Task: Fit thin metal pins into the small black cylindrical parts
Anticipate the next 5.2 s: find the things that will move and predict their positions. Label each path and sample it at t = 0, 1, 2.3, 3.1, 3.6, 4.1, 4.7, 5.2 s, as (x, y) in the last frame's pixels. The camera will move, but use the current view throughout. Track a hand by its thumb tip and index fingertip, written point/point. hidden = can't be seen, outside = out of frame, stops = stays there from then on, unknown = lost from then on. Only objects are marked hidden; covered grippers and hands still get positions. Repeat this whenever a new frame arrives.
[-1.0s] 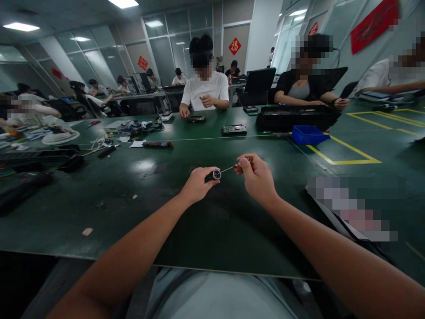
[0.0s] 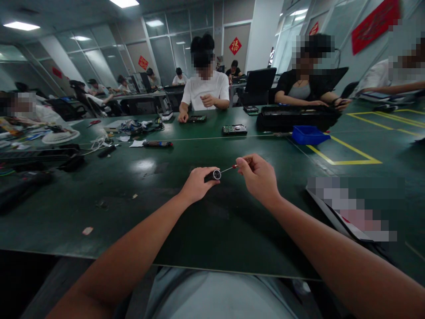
right hand: (238, 159)/(238, 166) (237, 162)/(231, 167) (243, 156)/(241, 163) (239, 158)/(236, 162) (232, 162)/(238, 171) (235, 163)/(232, 169) (246, 152)/(243, 161) (241, 158)/(238, 163)

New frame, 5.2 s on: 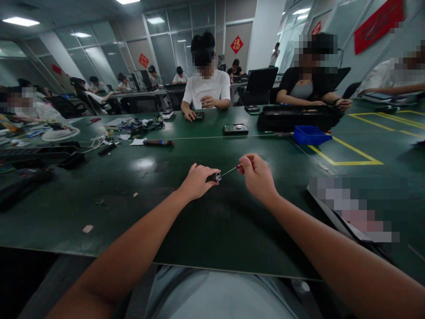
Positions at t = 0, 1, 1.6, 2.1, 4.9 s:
black cylindrical part with silver rim: (215, 177) (219, 180) (213, 179) (177, 165) hidden
left hand: (217, 183)/(221, 173) (223, 183)/(224, 179) (220, 180)/(221, 179) (177, 154)/(181, 155) unknown
right hand: (243, 158)/(240, 163) (240, 160)/(238, 164) (240, 161)/(238, 165) (240, 161)/(237, 166) (236, 164)/(234, 169)

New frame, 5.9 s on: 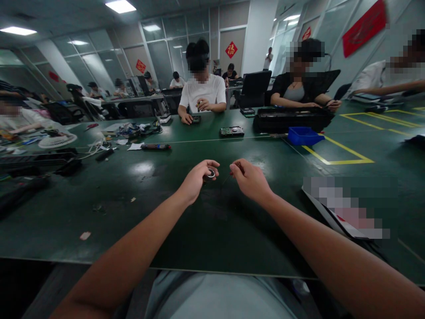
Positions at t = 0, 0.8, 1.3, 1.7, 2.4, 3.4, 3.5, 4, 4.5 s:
left hand: (210, 174)/(217, 166) (214, 183)/(217, 173) stops
right hand: (232, 165)/(231, 171) (234, 163)/(232, 167) (234, 163)/(231, 164) (228, 167)/(233, 173) (230, 167)/(225, 171) (232, 168)/(230, 160) (232, 167)/(231, 163) (239, 156)/(237, 164) (238, 160)/(236, 163)

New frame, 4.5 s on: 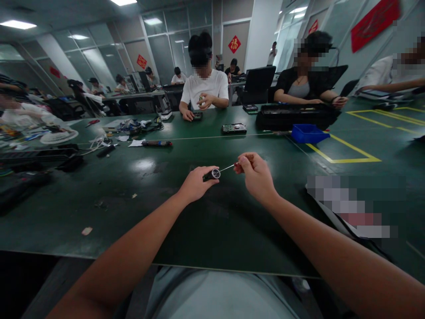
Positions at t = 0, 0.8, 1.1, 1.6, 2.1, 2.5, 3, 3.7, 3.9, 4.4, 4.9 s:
right hand: (241, 157)/(239, 160) (231, 163)/(240, 171) (233, 167)/(231, 165) (234, 164)/(229, 161) (237, 158)/(235, 161) (244, 152)/(241, 162) (242, 156)/(238, 160) (235, 164)/(233, 165) (235, 164)/(232, 167) (237, 161)/(233, 162) (237, 160)/(235, 160)

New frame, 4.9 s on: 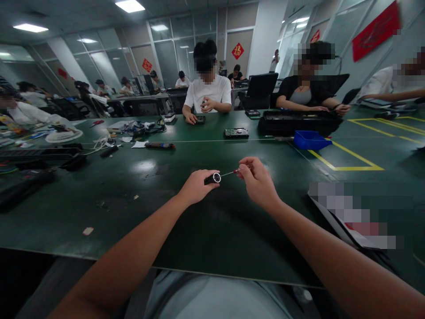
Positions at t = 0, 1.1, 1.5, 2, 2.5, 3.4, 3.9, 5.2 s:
black cylindrical part with silver rim: (214, 178) (214, 177) (213, 177) (214, 178) (213, 178) (213, 177) (209, 170) (210, 178)
thin metal pin tool with red handle: (234, 172) (235, 170) (234, 171) (231, 174) (233, 174) (236, 173) (241, 166) (241, 165)
left hand: (218, 185)/(221, 173) (218, 183)/(221, 172) (218, 184)/(221, 172) (218, 185)/(220, 173) (218, 185)/(220, 173) (215, 182)/(220, 172) (213, 176)/(214, 166) (223, 180)/(227, 180)
right hand: (241, 165)/(238, 164) (243, 161)/(239, 165) (242, 161)/(238, 165) (233, 169)/(235, 173) (236, 167)/(233, 170) (244, 160)/(242, 167) (253, 156)/(248, 161) (253, 157)/(248, 160)

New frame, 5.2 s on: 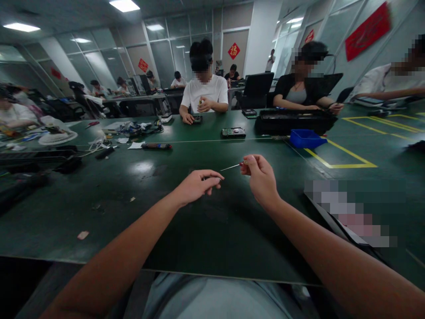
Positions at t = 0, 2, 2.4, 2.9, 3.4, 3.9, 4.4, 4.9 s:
black cylindrical part with silver rim: (207, 179) hidden hidden (84, 162) (185, 165) (222, 192) (212, 181) (212, 178)
right hand: (249, 157)/(244, 160) (244, 158)/(240, 163) (244, 159)/(239, 163) (244, 158)/(239, 163) (245, 158)/(241, 163) (245, 158)/(242, 161) (240, 160)/(237, 166) (239, 161)/(237, 164)

